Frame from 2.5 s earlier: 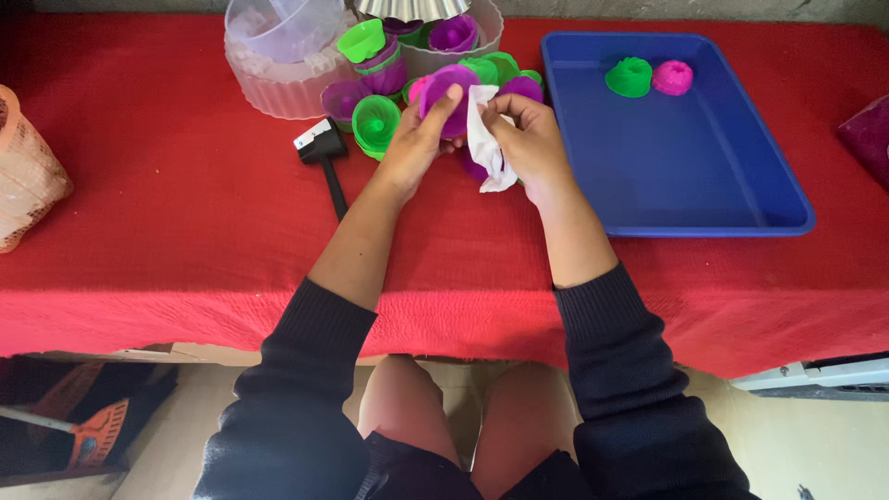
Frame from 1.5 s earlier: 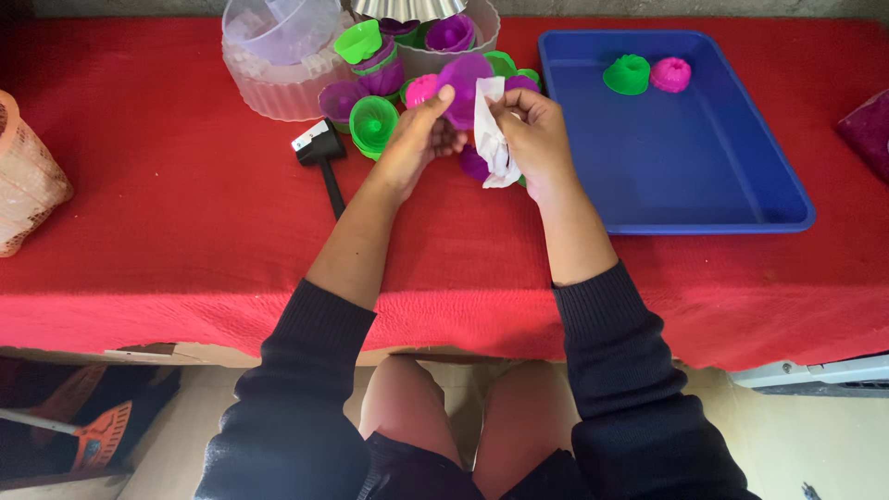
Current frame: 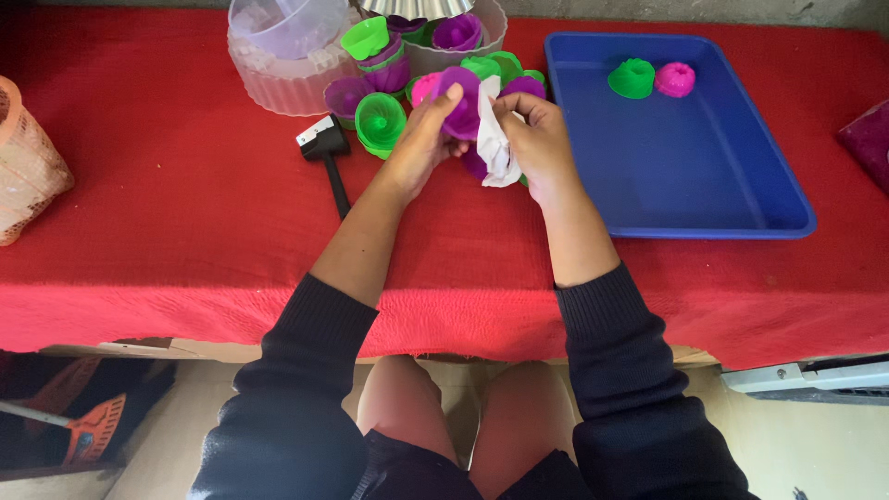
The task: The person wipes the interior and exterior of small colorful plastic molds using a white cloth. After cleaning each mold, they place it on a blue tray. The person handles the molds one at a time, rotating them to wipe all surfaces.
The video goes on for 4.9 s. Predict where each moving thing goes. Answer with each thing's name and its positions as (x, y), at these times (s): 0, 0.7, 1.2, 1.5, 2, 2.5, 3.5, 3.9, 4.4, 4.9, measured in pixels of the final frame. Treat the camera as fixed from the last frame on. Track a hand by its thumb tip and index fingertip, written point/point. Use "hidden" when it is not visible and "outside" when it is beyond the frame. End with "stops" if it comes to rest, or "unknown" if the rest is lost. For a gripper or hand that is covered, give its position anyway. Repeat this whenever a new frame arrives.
purple plastic mold: (460, 101) (455, 131) (461, 112) (457, 124) (467, 124) (462, 101) (475, 92) (460, 110) (464, 120) (465, 117)
left hand: (460, 89)/(476, 108) (446, 82)/(463, 139) (451, 85)/(472, 95) (442, 78)/(479, 128) (444, 83)/(485, 139) (475, 103)/(480, 107) (458, 90)/(460, 77) (436, 75)/(459, 129) (432, 76)/(473, 146) (450, 80)/(470, 138)
right hand: (488, 101)/(489, 116) (477, 112)/(476, 105) (484, 106)/(488, 118) (479, 108)/(485, 107) (488, 104)/(491, 103) (488, 104)/(497, 116) (488, 101)/(495, 111) (484, 106)/(492, 116) (489, 102)/(489, 109) (490, 100)/(508, 114)

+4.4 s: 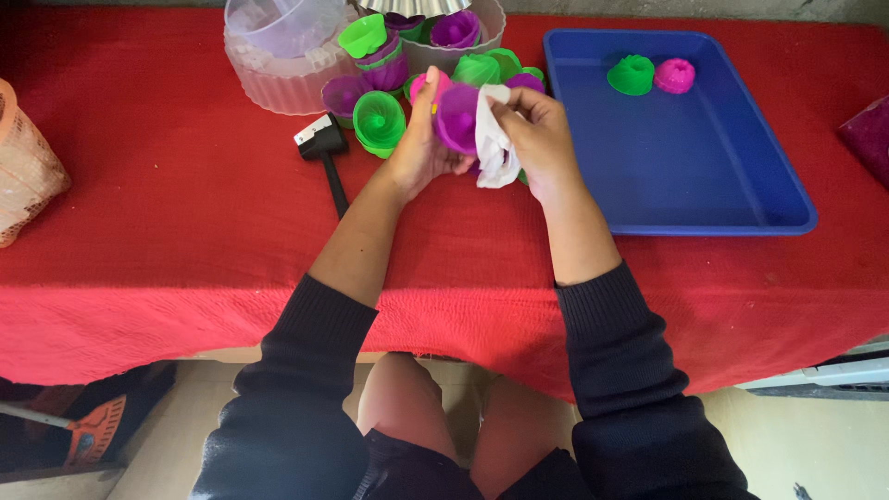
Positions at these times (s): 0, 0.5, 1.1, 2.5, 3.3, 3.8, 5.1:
purple plastic mold: (463, 118) (463, 114) (463, 120) (462, 105) (469, 102) (461, 92) (467, 90)
left hand: (429, 74)/(472, 144) (448, 77)/(469, 135) (439, 79)/(482, 132) (440, 80)/(442, 73) (448, 77)/(478, 116) (431, 75)/(454, 93) (462, 90)/(469, 85)
right hand: (487, 100)/(487, 106) (489, 97)/(507, 111) (486, 105)/(483, 101) (486, 108)/(489, 108) (496, 99)/(496, 104) (479, 120)/(483, 118) (477, 110)/(484, 111)

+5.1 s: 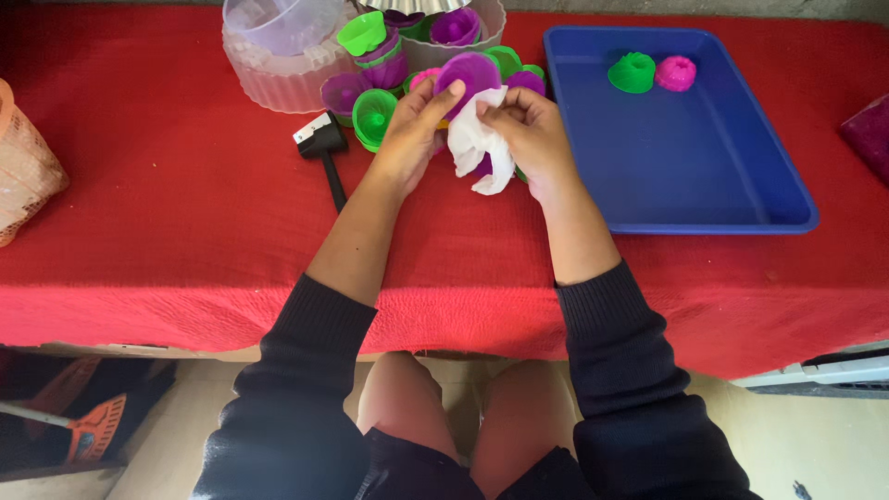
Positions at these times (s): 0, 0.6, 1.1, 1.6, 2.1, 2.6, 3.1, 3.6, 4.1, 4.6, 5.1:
purple plastic mold: (467, 86) (457, 139) (463, 103) (468, 93) (457, 122) (469, 97) (458, 105) (456, 128) (458, 110) (454, 125) (460, 124)
white cloth: (478, 137) (485, 143) (480, 139) (476, 147) (482, 141) (487, 137) (479, 143) (482, 152) (482, 146) (480, 155) (487, 152)
left hand: (462, 86)/(469, 81) (457, 81)/(484, 141) (448, 76)/(455, 93) (453, 76)/(454, 96) (449, 78)/(476, 95) (453, 81)/(466, 83) (434, 72)/(478, 95) (447, 79)/(462, 147) (433, 71)/(480, 113) (449, 82)/(460, 136) (436, 74)/(476, 122)
right hand: (477, 106)/(483, 107) (473, 112)/(479, 109) (480, 104)/(486, 113) (473, 112)/(479, 122) (477, 104)/(487, 110) (496, 89)/(505, 116) (479, 104)/(479, 111) (471, 110)/(475, 123) (481, 105)/(479, 111) (467, 120)/(474, 112) (475, 108)/(484, 105)

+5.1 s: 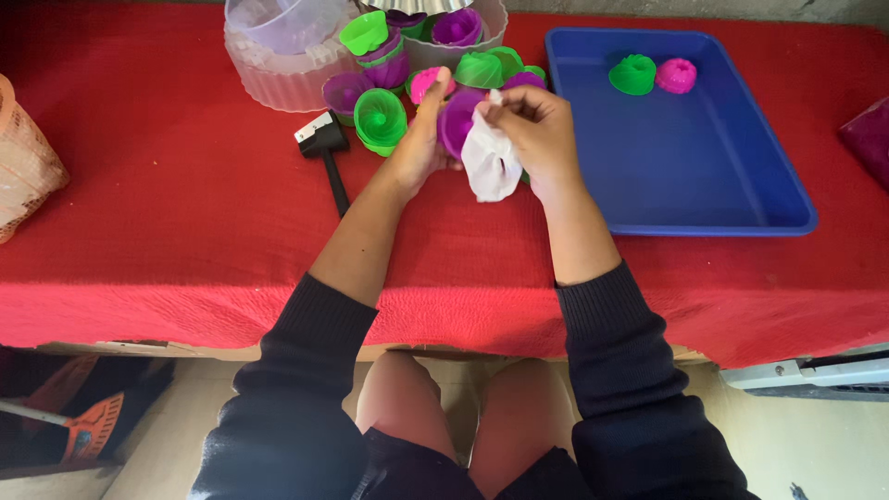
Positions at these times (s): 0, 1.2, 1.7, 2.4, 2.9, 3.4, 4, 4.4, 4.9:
purple plastic mold: (464, 124) (467, 117) (475, 127) (461, 111) (453, 102) (455, 105) (470, 130) (466, 129) (470, 113)
white cloth: (490, 151) (489, 150) (523, 122) (485, 129) (496, 110) (488, 116) (488, 129) (488, 125) (496, 119)
left hand: (441, 73)/(480, 122) (449, 76)/(493, 121) (457, 86)/(491, 146) (445, 73)/(482, 122) (424, 65)/(473, 120) (435, 68)/(476, 124) (461, 84)/(474, 150) (457, 80)/(466, 145) (461, 91)/(462, 109)
right hand: (479, 108)/(488, 105) (486, 99)/(491, 106) (549, 65)/(565, 102) (480, 98)/(514, 128) (497, 117)/(490, 78) (472, 115)/(471, 102) (468, 131)/(469, 112) (474, 122)/(469, 108) (477, 112)/(472, 102)

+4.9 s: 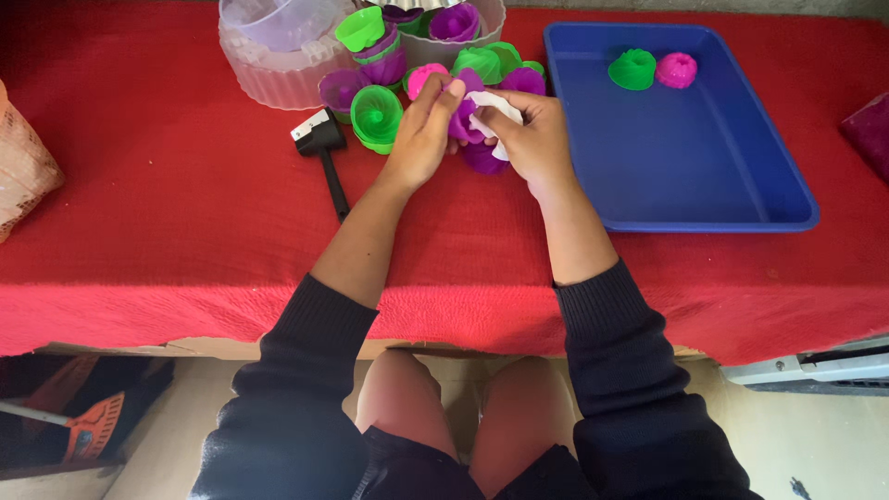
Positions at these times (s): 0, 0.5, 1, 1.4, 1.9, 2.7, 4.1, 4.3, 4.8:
purple plastic mold: (468, 108) (464, 127) (468, 112) (464, 127) (474, 119) (469, 135) (470, 122) (469, 119) (468, 138)
left hand: (459, 86)/(460, 105) (450, 87)/(458, 139) (456, 84)/(445, 77) (455, 77)/(460, 141) (454, 84)/(483, 136) (454, 78)/(469, 165) (436, 74)/(479, 147) (433, 76)/(475, 146) (459, 89)/(457, 153)
right hand: (475, 108)/(470, 98) (472, 114)/(471, 85) (474, 109)/(470, 89) (468, 119)/(467, 84) (480, 107)/(483, 78) (469, 123)/(474, 67) (481, 111)/(492, 76) (478, 112)/(496, 73) (472, 124)/(477, 81)

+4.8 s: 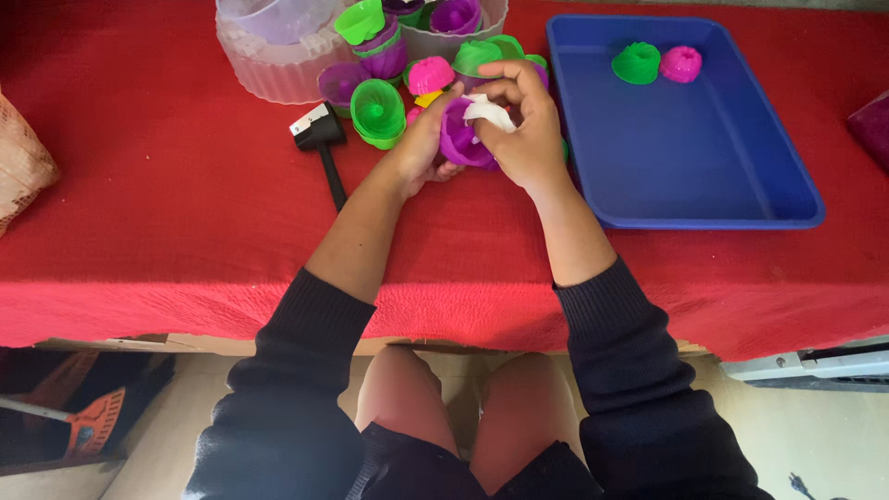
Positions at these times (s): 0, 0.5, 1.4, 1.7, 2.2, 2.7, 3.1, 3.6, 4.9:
left hand: (460, 84)/(458, 149) (434, 70)/(481, 143) (444, 70)/(463, 143) (443, 73)/(486, 146) (453, 75)/(479, 150) (443, 72)/(485, 138) (459, 78)/(470, 146) (446, 73)/(486, 143) (459, 76)/(481, 148)
right hand: (474, 119)/(479, 75) (481, 102)/(497, 73) (473, 115)/(479, 84) (480, 113)/(487, 82) (465, 120)/(473, 86) (480, 109)/(488, 82) (472, 123)/(473, 93) (482, 108)/(491, 88) (479, 117)/(480, 95)

